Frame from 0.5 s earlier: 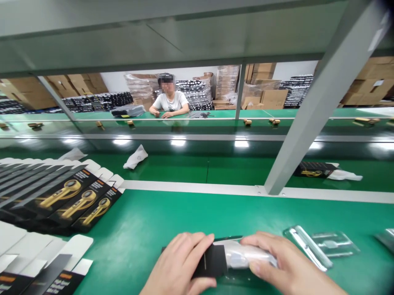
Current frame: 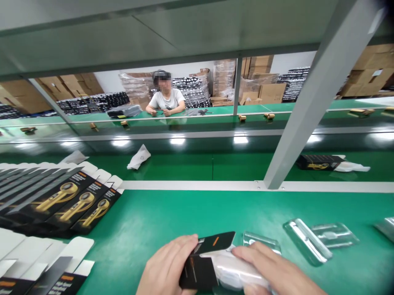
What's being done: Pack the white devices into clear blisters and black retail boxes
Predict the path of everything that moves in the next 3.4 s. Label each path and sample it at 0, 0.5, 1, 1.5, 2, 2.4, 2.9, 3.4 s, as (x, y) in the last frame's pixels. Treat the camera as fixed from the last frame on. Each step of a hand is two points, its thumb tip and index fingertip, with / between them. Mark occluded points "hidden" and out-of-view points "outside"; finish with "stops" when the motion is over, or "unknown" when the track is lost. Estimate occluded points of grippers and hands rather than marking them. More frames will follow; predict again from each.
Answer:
white device in sleeve: (240, 256) (237, 262) (231, 268) (234, 260) (238, 249) (243, 248) (248, 251) (249, 246)
clear plastic blister: (244, 260) (240, 269) (234, 275) (243, 264) (254, 250) (257, 249) (259, 249) (256, 244)
black retail box: (200, 264) (205, 267) (203, 265) (187, 248) (190, 261) (201, 263) (216, 260) (221, 261)
left hand: (198, 275)/(197, 244) (201, 277)/(202, 247) (201, 277)/(199, 244) (197, 270)/(192, 230) outside/(199, 241) outside/(203, 242) (217, 291)/(208, 244) (224, 292)/(211, 244)

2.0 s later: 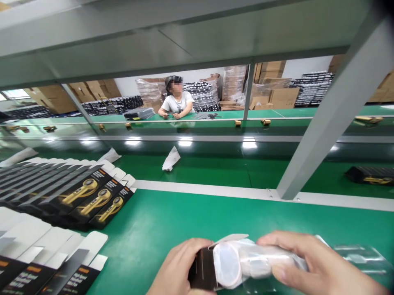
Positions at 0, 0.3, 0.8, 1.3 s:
white device in sleeve: (252, 261) (258, 260) (263, 264) (263, 259)
black retail box: (203, 267) (213, 271) (227, 271) (232, 272)
left hand: outside/(211, 248) outside/(214, 249) outside/(219, 252) outside/(223, 252)
right hand: (272, 268)/(259, 256) (278, 262)/(261, 249) (270, 246)/(264, 245) (262, 252)/(253, 242)

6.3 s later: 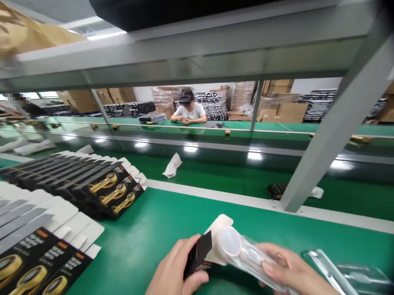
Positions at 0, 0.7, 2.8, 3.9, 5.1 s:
white device in sleeve: (246, 252) (257, 293) (358, 183) stops
clear plastic blister: (262, 264) outside hidden hidden hidden
black retail box: (200, 252) outside (333, 183) stops
white device in sleeve: (172, 166) (172, 166) hidden (220, 229) hidden
left hand: (205, 272)/(201, 239) outside/(220, 273) unknown
right hand: (266, 260)/(248, 255) outside (246, 240)/(242, 224) (242, 234)/(243, 220) unknown

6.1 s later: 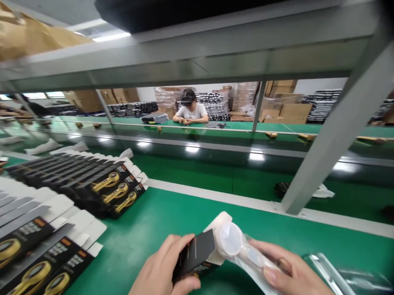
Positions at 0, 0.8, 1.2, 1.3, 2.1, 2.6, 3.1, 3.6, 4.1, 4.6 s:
white device in sleeve: (246, 252) outside (255, 230) (257, 208) (271, 201) (262, 196) (260, 197) (259, 198) stops
clear plastic blister: (257, 264) outside (276, 249) (275, 227) (280, 206) (255, 201) (254, 204) (252, 206) stops
black retail box: (197, 254) (217, 228) (223, 220) (230, 201) (236, 190) (238, 190) (239, 190) (239, 190) (238, 193) (239, 193)
right hand: (269, 267)/(247, 244) outside (313, 263)/(302, 240) (336, 256)/(321, 247) (298, 224)/(287, 206) (259, 209)/(249, 199) (250, 206)/(245, 204) (252, 212)/(248, 197) (254, 213)/(247, 198) (253, 211)/(246, 202)

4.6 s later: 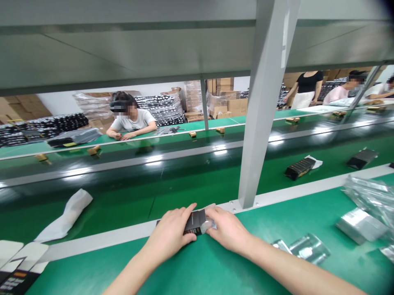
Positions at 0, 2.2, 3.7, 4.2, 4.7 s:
white device in sleeve: (209, 223) (220, 191) stops
black retail box: (186, 223) (196, 200) stops
clear plastic blister: (281, 247) (250, 291) hidden hidden (238, 261)
left hand: (192, 237)/(196, 205) (244, 293)/(240, 256) (169, 220)/(166, 203) unknown
right hand: (214, 228)/(205, 220) (260, 276)/(263, 284) unknown

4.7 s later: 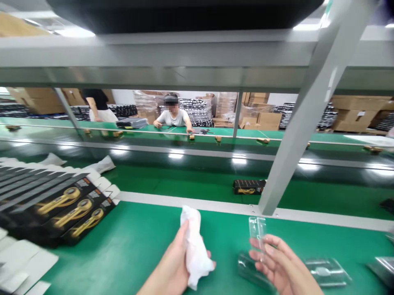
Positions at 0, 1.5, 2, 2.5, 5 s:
white device in sleeve: (196, 246) hidden hidden outside (234, 188)
clear plastic blister: (257, 238) hidden hidden outside hidden
black retail box: hidden outside outside outside (211, 202)
white device in sleeve: (102, 165) (102, 165) (102, 165) (102, 165) (155, 194)
left hand: (194, 223)/(200, 232) (77, 294)/(81, 261) outside outside (164, 186)/(165, 186)

